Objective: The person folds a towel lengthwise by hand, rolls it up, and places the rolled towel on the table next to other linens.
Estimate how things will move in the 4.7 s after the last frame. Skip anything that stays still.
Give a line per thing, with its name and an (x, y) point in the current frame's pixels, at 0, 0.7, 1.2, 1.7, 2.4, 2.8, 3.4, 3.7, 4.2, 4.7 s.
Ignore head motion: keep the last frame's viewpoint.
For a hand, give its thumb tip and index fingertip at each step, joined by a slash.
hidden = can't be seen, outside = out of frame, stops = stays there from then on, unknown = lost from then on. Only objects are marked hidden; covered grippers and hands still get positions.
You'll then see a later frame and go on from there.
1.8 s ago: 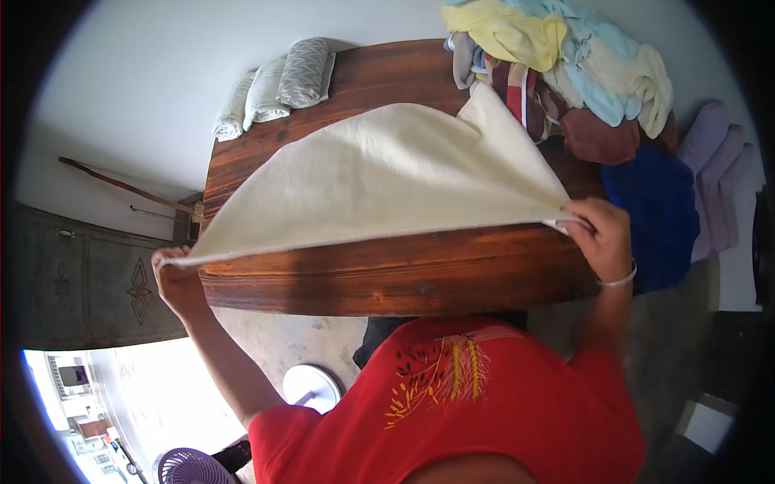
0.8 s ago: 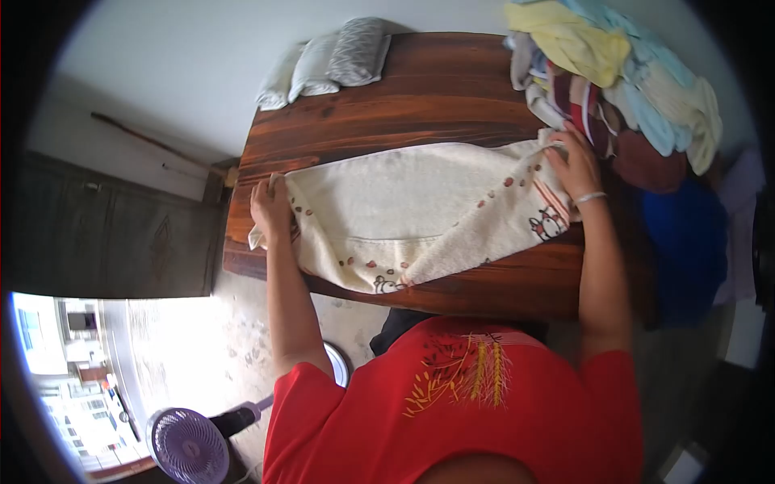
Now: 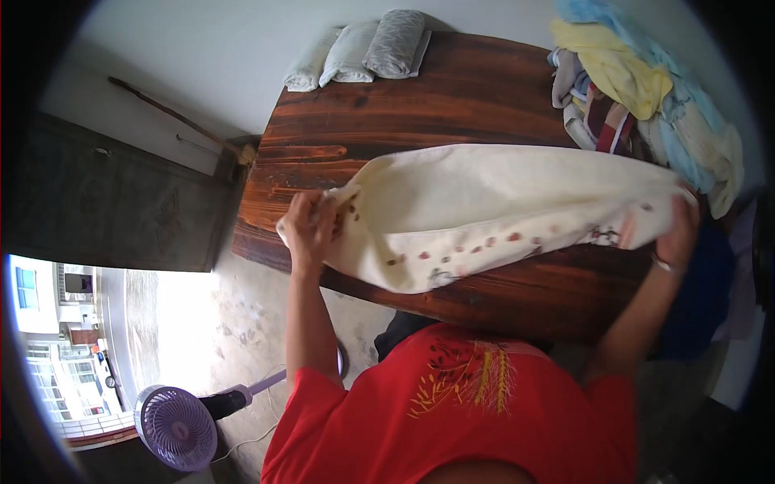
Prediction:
cream towel with cow print: (478, 212) (501, 257) (507, 259) (503, 256) (502, 258) (500, 258) (488, 237) (545, 254) (534, 248) (536, 243)
left hand: (328, 202)/(324, 199) (355, 242)/(349, 233) (365, 252)/(354, 236) (347, 235)/(338, 220) (353, 244)/(347, 230) (319, 232)/(314, 226) (230, 214)/(232, 212) (195, 202)/(202, 201) (194, 202)/(195, 204) (212, 202)/(213, 207)
right hand: (675, 196)/(674, 182) (675, 226)/(670, 219) (669, 224)/(665, 217) (668, 224)/(664, 218) (667, 223)/(663, 217) (676, 225)/(672, 219) (692, 243)/(692, 231) (678, 246)/(683, 235) (659, 242)/(667, 237) (666, 236)/(664, 223)

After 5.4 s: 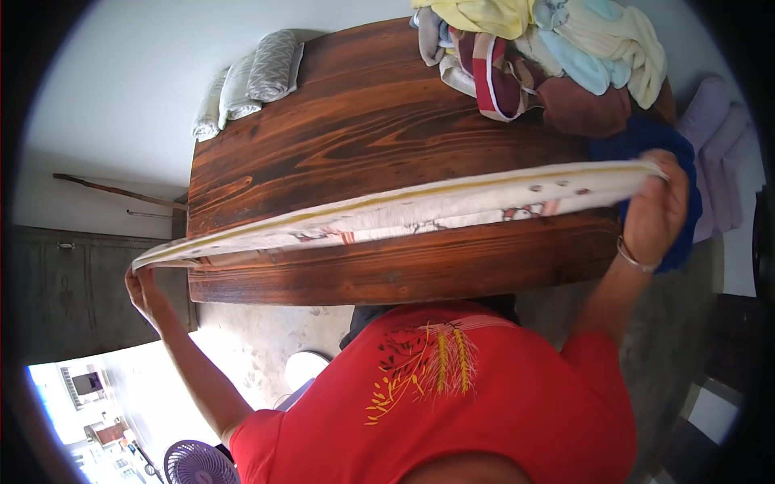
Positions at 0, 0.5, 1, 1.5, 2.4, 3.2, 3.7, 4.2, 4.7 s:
cream towel with cow print: (381, 215) (381, 246) (379, 221) (351, 230) (363, 221) (362, 220) (366, 218) (374, 217) (398, 218)
left hand: (141, 263)/(138, 257) (154, 253)/(153, 249) (218, 205)/(213, 209) (193, 243)/(200, 242) (211, 262)/(215, 263) (193, 261)/(198, 259) (217, 234)/(210, 243) (218, 234)/(208, 235) (372, 182)/(374, 156)
right hand: (650, 177)/(656, 158) (625, 158)/(625, 147) (570, 147)/(570, 139) (482, 160)/(474, 127) (395, 187)/(384, 174) (395, 183)/(385, 171) (392, 184)/(384, 173) (396, 186)/(386, 175) (395, 213)/(388, 192)

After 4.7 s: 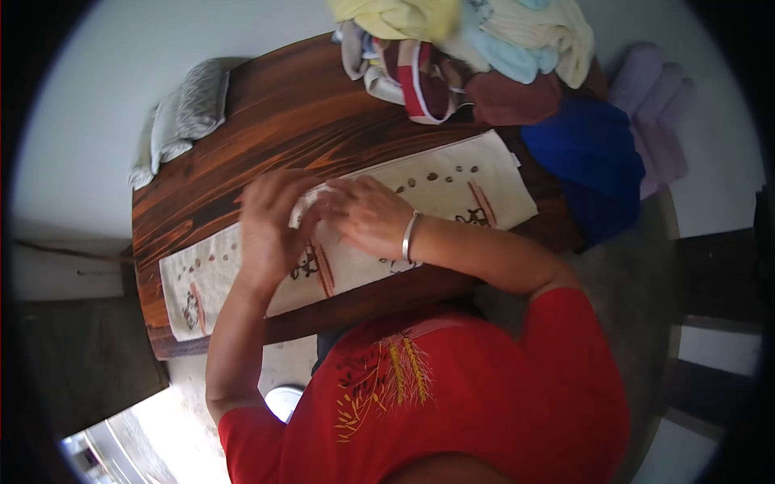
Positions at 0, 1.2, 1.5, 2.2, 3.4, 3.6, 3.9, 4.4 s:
cream towel with cow print: (345, 238) (351, 236) (349, 233) (349, 234) (323, 246) stops
left hand: (316, 207)/(314, 182) (381, 208)/(380, 169) (359, 186)/(364, 168) (355, 174)/(353, 170) (384, 258)/(383, 198) (333, 268)/(320, 211) (246, 263)/(218, 232) (187, 274)/(161, 267)
right hand: (341, 234)/(331, 214) (475, 157)/(473, 137) (463, 147)/(458, 141) (456, 145)/(456, 130) (410, 201)/(404, 157) (412, 199)/(403, 158) unknown

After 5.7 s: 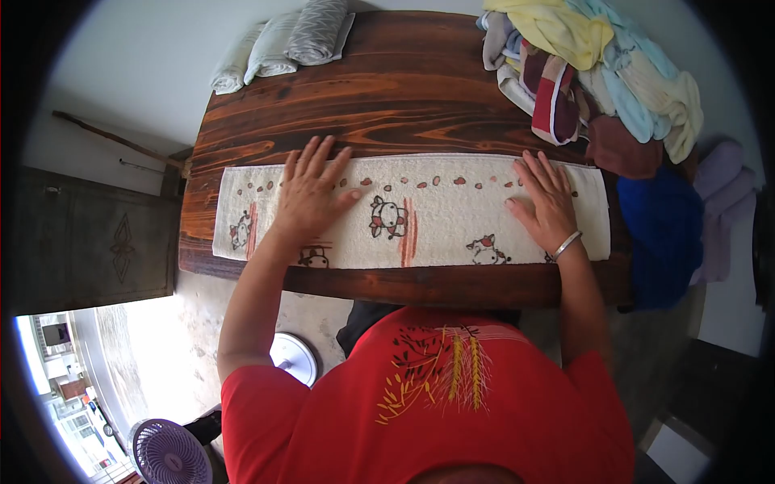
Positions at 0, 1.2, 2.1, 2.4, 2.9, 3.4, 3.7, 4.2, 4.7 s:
left hand: (355, 191)/(344, 147) (433, 164)/(433, 154) (431, 154)/(431, 149) (433, 154)/(431, 147) (427, 151)/(429, 145) (469, 220)/(486, 145) (472, 219)/(476, 137) unknown
right hand: (510, 201)/(519, 163) (461, 169)/(462, 156) (465, 152)/(466, 150) (465, 155)/(464, 147) (448, 174)/(450, 166) (460, 172)/(454, 157) (464, 168)/(461, 155) (550, 185)/(561, 150) (561, 217)/(576, 180)

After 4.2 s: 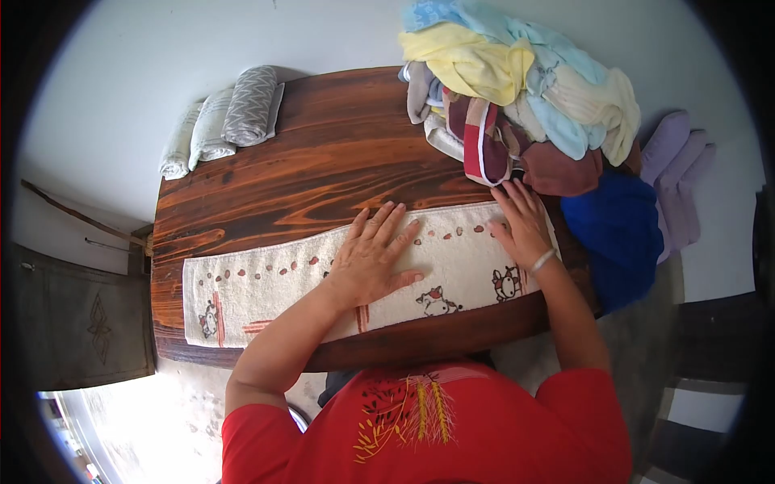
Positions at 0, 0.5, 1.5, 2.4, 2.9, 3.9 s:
right hand: (489, 225)/(495, 189) (505, 252)/(514, 213) (489, 253)/(497, 210) (455, 256)/(458, 213) (474, 244)/(480, 202) (397, 299)/(388, 260)

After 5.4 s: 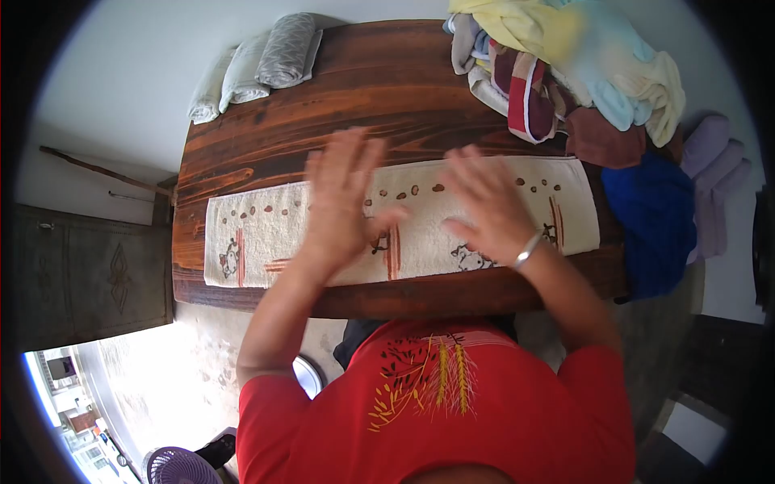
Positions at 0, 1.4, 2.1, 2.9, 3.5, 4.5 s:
left hand: (403, 209)/(380, 142) (442, 238)/(434, 179) (440, 228)/(428, 168) (441, 227)/(428, 168) (422, 223)/(413, 168) (216, 232)/(205, 229)
right hand: (447, 223)/(445, 172) (536, 184)/(550, 153) (446, 218)/(439, 170) (447, 210)/(443, 164) (454, 201)/(453, 155) (458, 199)/(456, 155)

